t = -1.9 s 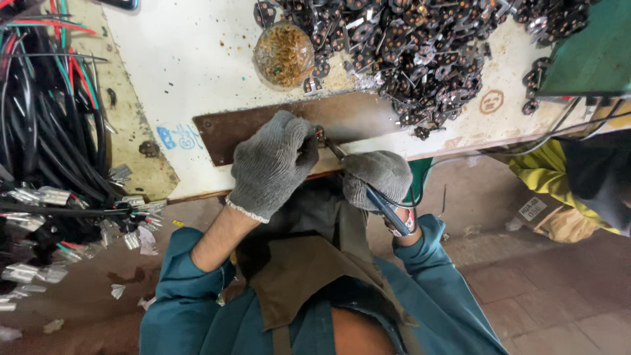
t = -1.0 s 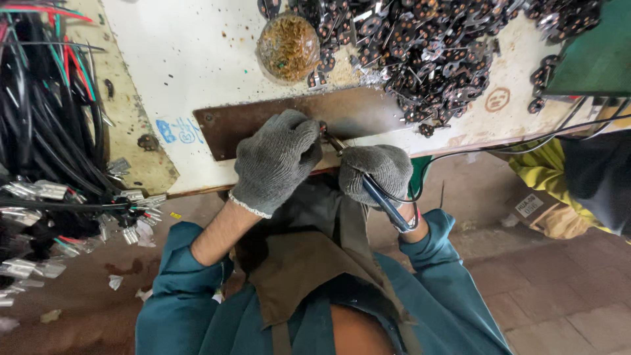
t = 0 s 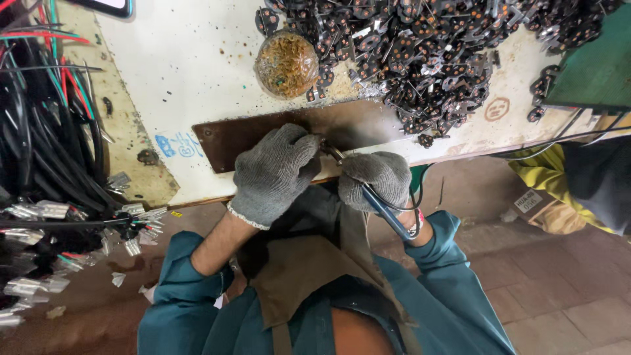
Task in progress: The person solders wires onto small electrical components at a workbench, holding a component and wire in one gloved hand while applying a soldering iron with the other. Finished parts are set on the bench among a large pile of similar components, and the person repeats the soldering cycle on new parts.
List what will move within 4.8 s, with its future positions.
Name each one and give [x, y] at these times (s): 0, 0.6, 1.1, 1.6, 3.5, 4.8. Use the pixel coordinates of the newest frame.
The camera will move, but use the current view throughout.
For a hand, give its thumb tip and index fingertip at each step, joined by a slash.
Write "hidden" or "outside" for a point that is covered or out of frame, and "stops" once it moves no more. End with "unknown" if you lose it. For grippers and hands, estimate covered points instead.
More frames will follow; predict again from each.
blue-handled soldering iron: [374, 198] [431, 214] [377, 163] [368, 168] [378, 156] [373, 157]
small round black component: [321, 142] [322, 139] [315, 138] [303, 139] hidden hidden
smartphone: [104, 6] [104, 6] [104, 6] hidden outside outside
left hand: [315, 159]/[314, 146] [314, 151]/[315, 143] [309, 154]/[307, 144] [296, 150]/[295, 140] [186, 39]/[89, 2] [166, 125]/[90, 101]
right hand: [345, 172]/[346, 167] [379, 175]/[387, 173] [361, 133]/[356, 134] [337, 143]/[356, 126] [354, 130]/[377, 124] [346, 131]/[362, 122]

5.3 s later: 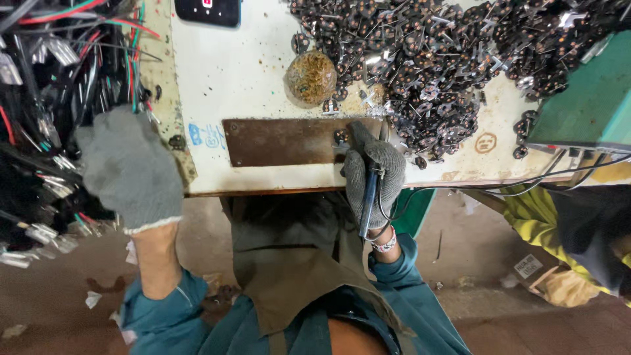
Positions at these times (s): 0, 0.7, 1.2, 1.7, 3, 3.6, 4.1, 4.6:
blue-handled soldering iron: [374, 179] [360, 229] [376, 205] [399, 243] [377, 214] [378, 204] [377, 201] [378, 212]
black cable with red and green wires: hidden hidden [315, 190] [240, 144] [305, 196] [324, 188] [325, 191] [330, 186]
black cable with red and green wires: hidden [198, 101] [176, 88] stops
left hand: [147, 136]/[133, 128] [286, 176]/[299, 166] [287, 192]/[264, 156] [246, 157]/[246, 149] [311, 201]/[310, 190] [322, 197]/[321, 191] [319, 197]/[316, 191] [328, 193]/[324, 189]
right hand: [352, 154]/[369, 151] [335, 182]/[337, 170] [348, 181]/[344, 180] [384, 172]/[365, 162] [323, 201]/[330, 185] [335, 178]/[364, 164] [325, 187]/[338, 178] [341, 185]/[347, 191]

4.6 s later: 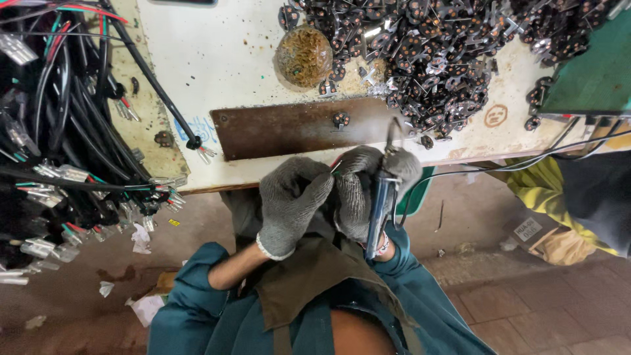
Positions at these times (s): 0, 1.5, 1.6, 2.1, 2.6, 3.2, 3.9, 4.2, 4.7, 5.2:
blue-handled soldering iron: [383, 195] [373, 199] [373, 198] [368, 200] [371, 199] [361, 200] [418, 220] [384, 175] [330, 197] [374, 183]
small round black component: [341, 120] [324, 133] [324, 132] [322, 132] [321, 131] [321, 132] [318, 133] [320, 136] [321, 129] [322, 124]
black cable with red and green wires: [330, 171] [312, 142] [311, 141] hidden hidden hidden [305, 145] [305, 145] [306, 145] [313, 142]
left hand: [328, 178]/[324, 175] [314, 144]/[311, 133] [313, 144]/[310, 134] [320, 144]/[316, 135] [319, 142]/[312, 136] [315, 144]/[312, 139] [316, 142]/[314, 135] [314, 145]/[307, 145] [322, 141]/[309, 138] [309, 168]/[316, 149]
right hand: [342, 169]/[348, 175] [340, 177]/[354, 165] [340, 177]/[352, 164] [343, 170]/[348, 167] [344, 170]/[348, 164] [337, 172]/[340, 167] [370, 185]/[380, 164] [348, 145]/[360, 130] [320, 177]/[324, 169] [330, 161]/[334, 153]

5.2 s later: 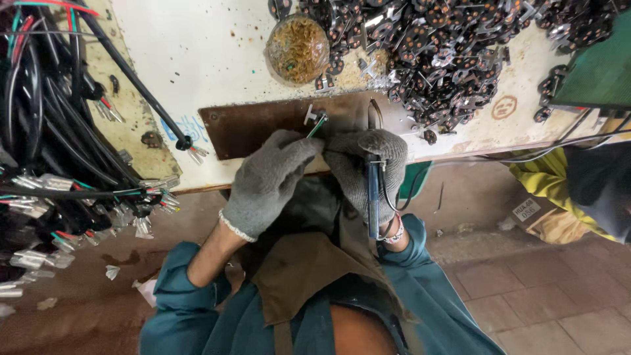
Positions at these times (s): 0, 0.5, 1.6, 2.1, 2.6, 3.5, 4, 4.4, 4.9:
blue-handled soldering iron: [374, 177] [383, 178] [382, 193] [378, 178] [358, 168] [365, 170] [382, 186] [371, 197] [372, 197]
small round black component: [318, 116] [314, 123] [296, 114] [272, 112] [310, 119] [321, 126] [326, 130] stops
black cable with red and green wires: [310, 136] [308, 152] [296, 150] [290, 139] [309, 143] hidden hidden hidden hidden
left hand: [306, 164]/[313, 144] [310, 160]/[310, 150] [304, 144]/[299, 141] [289, 137]/[282, 132] [311, 155]/[305, 147] [319, 137]/[313, 127] [315, 137]/[311, 130] [320, 138]/[314, 129] [317, 141]/[317, 131]
right hand: [328, 154]/[332, 147] [333, 161]/[354, 143] [341, 151]/[352, 147] [345, 146]/[348, 137] [328, 151]/[345, 141] [329, 140]/[338, 127] [344, 158]/[364, 145] [342, 177]/[349, 165] [346, 171]/[350, 164]

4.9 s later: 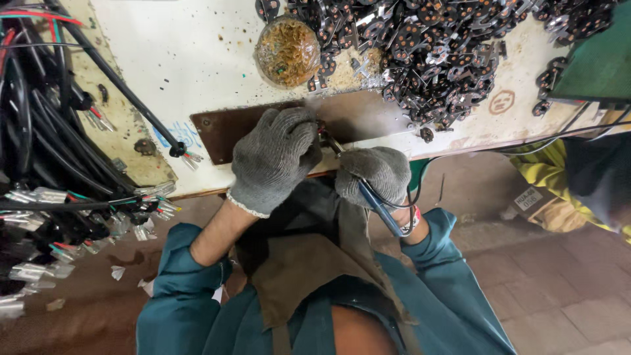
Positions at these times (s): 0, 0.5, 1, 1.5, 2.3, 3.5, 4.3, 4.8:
blue-handled soldering iron: [369, 194] [364, 195] [362, 194] [406, 184] [345, 183] [388, 159] [380, 178] [380, 185]
small round black component: [321, 128] [322, 128] [321, 128] [297, 130] [298, 126] hidden hidden hidden
black cable with red and green wires: [124, 87] [124, 87] [124, 87] [124, 87] [124, 87] [124, 87] [284, 172] [290, 174]
left hand: [312, 141]/[311, 130] [314, 140]/[312, 129] [315, 142]/[313, 126] [289, 134]/[284, 129] [291, 136]/[286, 128] [217, 98]/[144, 61] [289, 182]/[292, 167] [307, 173]/[308, 163]
right hand: [342, 168]/[347, 162] [339, 172]/[342, 161] [330, 174]/[336, 163] [374, 141]/[383, 136] [339, 150]/[338, 136] [365, 131]/[383, 128] [346, 148]/[372, 134] [322, 168]/[333, 159]

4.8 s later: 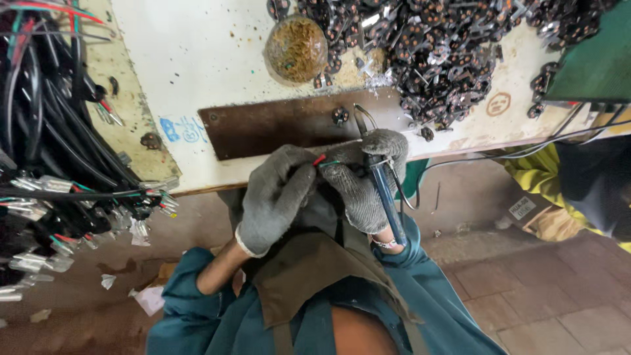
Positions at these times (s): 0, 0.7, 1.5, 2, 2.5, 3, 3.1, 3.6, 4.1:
blue-handled soldering iron: [382, 185] [367, 195] [386, 182] [366, 165] [379, 191] stops
small round black component: [340, 116] [340, 116] [340, 116] [329, 121] [323, 122] stops
black cable with red and green wires: [294, 173] [312, 163] [293, 106] [212, 194] [222, 183] stops
left hand: [310, 173]/[311, 163] [308, 171]/[311, 159] [295, 123]/[286, 121] [307, 139]/[300, 132] [315, 138]/[310, 127] [319, 139]/[313, 126] [321, 141]/[315, 126] [321, 141]/[316, 121] [321, 146]/[315, 126]
right hand: [325, 169]/[336, 160] [318, 175]/[332, 158] [339, 148]/[353, 159] [331, 135]/[354, 125] [348, 174]/[360, 159] [345, 166]/[349, 163] [346, 162]/[350, 160] [346, 161]/[351, 156] [346, 151]/[352, 154]

